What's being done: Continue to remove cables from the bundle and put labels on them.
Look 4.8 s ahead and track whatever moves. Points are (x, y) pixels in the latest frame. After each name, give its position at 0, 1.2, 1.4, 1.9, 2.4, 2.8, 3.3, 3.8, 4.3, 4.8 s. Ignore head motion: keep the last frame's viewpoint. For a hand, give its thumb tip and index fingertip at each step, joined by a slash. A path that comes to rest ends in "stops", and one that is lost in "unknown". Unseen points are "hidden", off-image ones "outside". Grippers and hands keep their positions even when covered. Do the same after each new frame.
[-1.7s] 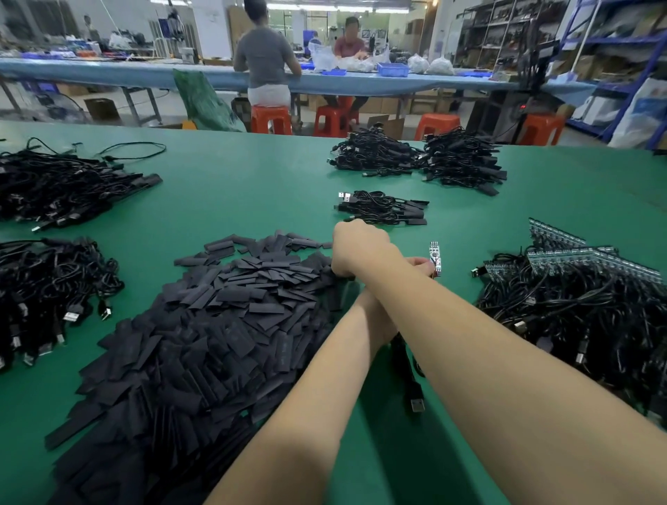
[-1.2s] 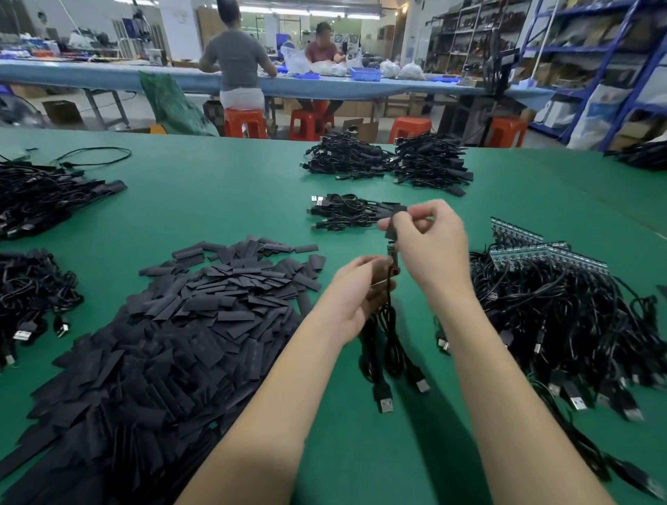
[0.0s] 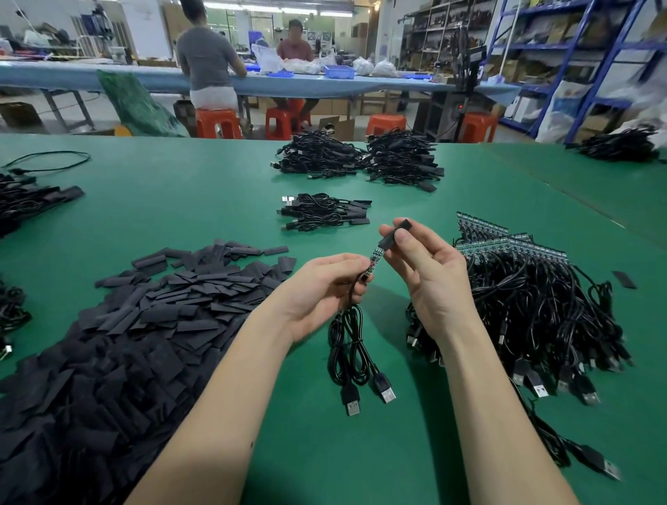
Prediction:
black USB cable with circuit board: (356, 342) (353, 345) (358, 334) (355, 328) (354, 327) (357, 312) (358, 306) (359, 253) (329, 209) (332, 211)
black label sleeve: (394, 234) (393, 261) (400, 252) (395, 248) (390, 251) (389, 241) (389, 239) (402, 205) (362, 202) (363, 205)
left hand: (369, 266)/(372, 267) (377, 275)/(382, 279) (381, 270)/(375, 260) (378, 273)/(376, 266) (377, 273)/(369, 265) (375, 264)/(373, 258) (377, 257)/(374, 250) (371, 257)/(355, 244) (323, 207)/(322, 204) (337, 231)/(327, 218)
right hand: (397, 236)/(394, 224) (390, 265)/(383, 252) (397, 252)/(391, 245) (394, 247)/(387, 243) (386, 251)/(379, 249) (386, 238)/(389, 223) (384, 238)/(389, 225) (419, 213)/(418, 217) (357, 256)/(352, 267) (343, 281)/(352, 286)

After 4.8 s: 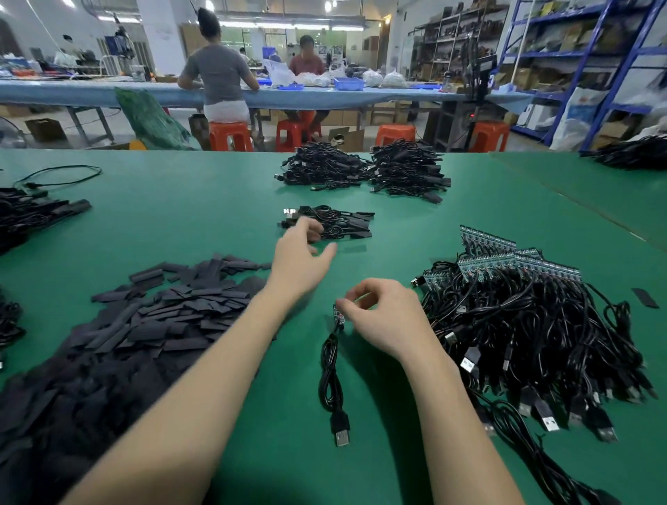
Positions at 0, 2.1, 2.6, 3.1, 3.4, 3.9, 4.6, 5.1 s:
black USB cable with circuit board: (330, 377) hidden (326, 356) (301, 362) (292, 368) (280, 372) (290, 351) (290, 350)
black label sleeve: hidden hidden (383, 261) (374, 265) (371, 276) (367, 288) (368, 272) (368, 271)
right hand: (337, 297)/(347, 303) (268, 276)/(268, 269) (363, 264)/(372, 252) (355, 260)/(363, 256) (354, 280)/(360, 272) (355, 304)/(354, 292) (365, 280)/(364, 269) (359, 275)/(360, 269)

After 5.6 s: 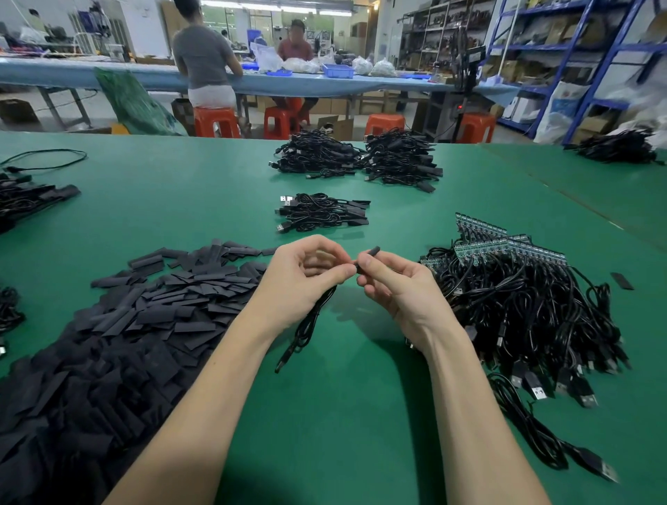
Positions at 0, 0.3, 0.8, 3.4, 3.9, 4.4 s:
black USB cable with circuit board: (307, 325) (317, 318) (330, 299) hidden hidden hidden
black label sleeve: (368, 257) (365, 251) (376, 244) hidden hidden hidden
bundle of USB cables on circuit board strip: (529, 303) (529, 303) (529, 303) (521, 289) (437, 219) (335, 317)
left hand: (354, 271)/(349, 263) (353, 271)/(348, 263) (361, 281)/(350, 260) (529, 217)/(522, 230) (379, 168)/(357, 180) (301, 255)/(299, 263)
right hand: (358, 259)/(357, 258) (360, 252)/(365, 234) (372, 245)/(378, 230) unknown

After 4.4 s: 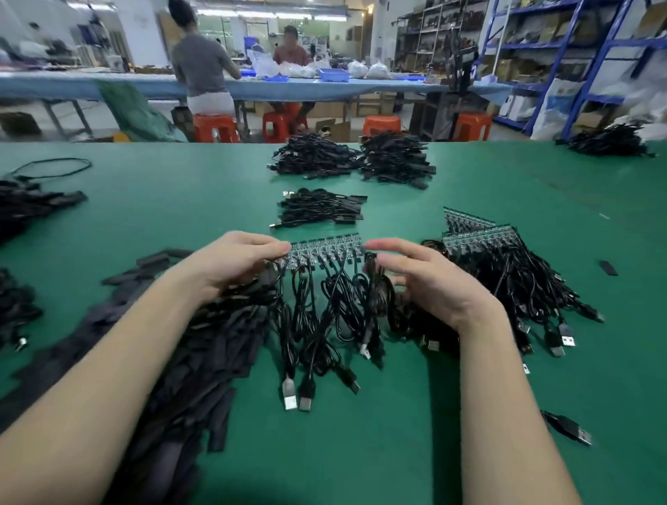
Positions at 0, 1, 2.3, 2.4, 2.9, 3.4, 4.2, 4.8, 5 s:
bundle of USB cables on circuit board strip: (328, 302) (334, 314) (332, 335) stops
black USB cable with circuit board: (379, 297) (385, 303) (376, 285) (360, 285) (353, 304) (347, 306) (338, 310) (329, 317) (326, 317)
black label sleeve: hidden hidden hidden hidden hidden (279, 262) (364, 224) (363, 232) (365, 232)
left hand: (296, 247)/(296, 255) (365, 234)/(359, 245) (338, 230)/(348, 245) (346, 244)/(352, 252) (352, 262)/(346, 263) (328, 269)/(325, 268) (333, 256)/(338, 257) (342, 261)/(348, 268) (347, 262)/(348, 270)
right hand: (371, 255)/(361, 248) (369, 241)/(370, 240) (358, 208)/(359, 215) (356, 224)/(356, 228) (338, 214)/(340, 222) (282, 254)/(284, 243) (353, 225)/(353, 215) (349, 234)/(355, 224) (351, 237)/(356, 227)

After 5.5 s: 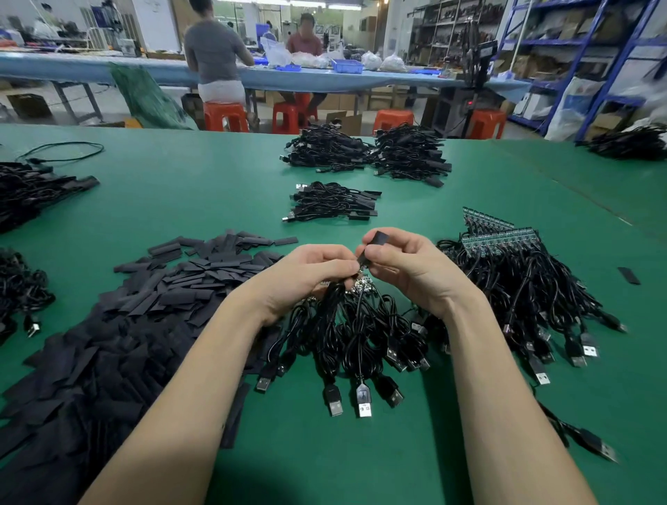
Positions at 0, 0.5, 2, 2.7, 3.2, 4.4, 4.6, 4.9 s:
black USB cable with circuit board: (302, 325) (293, 341) (325, 304) (327, 303) (342, 216) (333, 214) hidden hidden
black label sleeve: (373, 247) (384, 241) (367, 237) (363, 236) (379, 190) (369, 211) hidden hidden
left hand: (362, 266)/(362, 273) (367, 266)/(363, 258) (360, 254)/(347, 254) (359, 250)/(346, 249) (352, 228)/(348, 215) (354, 272)/(346, 273) (359, 260)/(350, 265) (362, 259)/(361, 262)
right hand: (364, 252)/(362, 238) (380, 238)/(378, 239) (366, 230)/(367, 219) (364, 226)/(365, 214) (393, 214)/(408, 208) (366, 269)/(366, 269) (358, 257)/(360, 263) (358, 258)/(356, 259)

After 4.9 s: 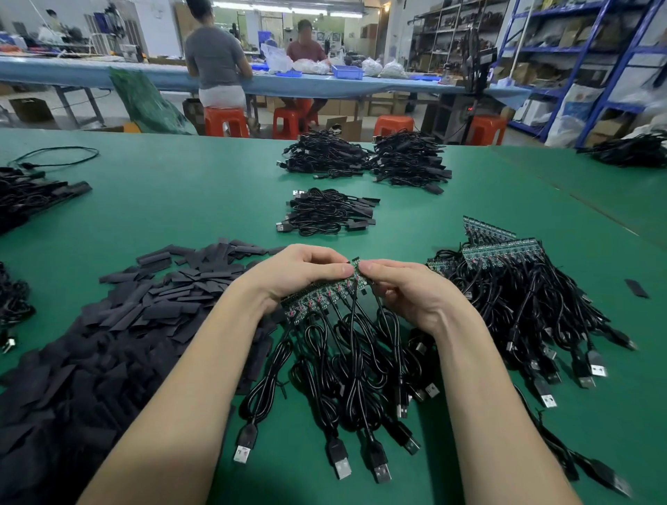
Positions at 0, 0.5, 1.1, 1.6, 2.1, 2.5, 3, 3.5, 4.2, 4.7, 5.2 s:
bundle of USB cables on circuit board strip: (336, 354) (338, 372) stops
black USB cable with circuit board: (390, 338) (395, 312) (382, 314) (379, 317) (376, 320) (378, 316) (368, 323) (366, 327) (366, 338) (363, 330) (364, 325)
black label sleeve: hidden hidden hidden (272, 272) (288, 212) (379, 230) (397, 233) (398, 244) (397, 264) (389, 254) (395, 248)
left hand: (357, 272)/(357, 274) (350, 259)/(347, 256) (364, 266)/(360, 263) unknown
right hand: (354, 270)/(352, 271) (372, 238)/(373, 242) (361, 237)/(363, 243) (274, 256)/(274, 253) (284, 226)/(293, 226) (365, 248)/(378, 228) (379, 237)/(390, 224) (388, 254)/(392, 239) (388, 280)/(393, 259) (381, 266)/(384, 250) (389, 251)/(385, 250)

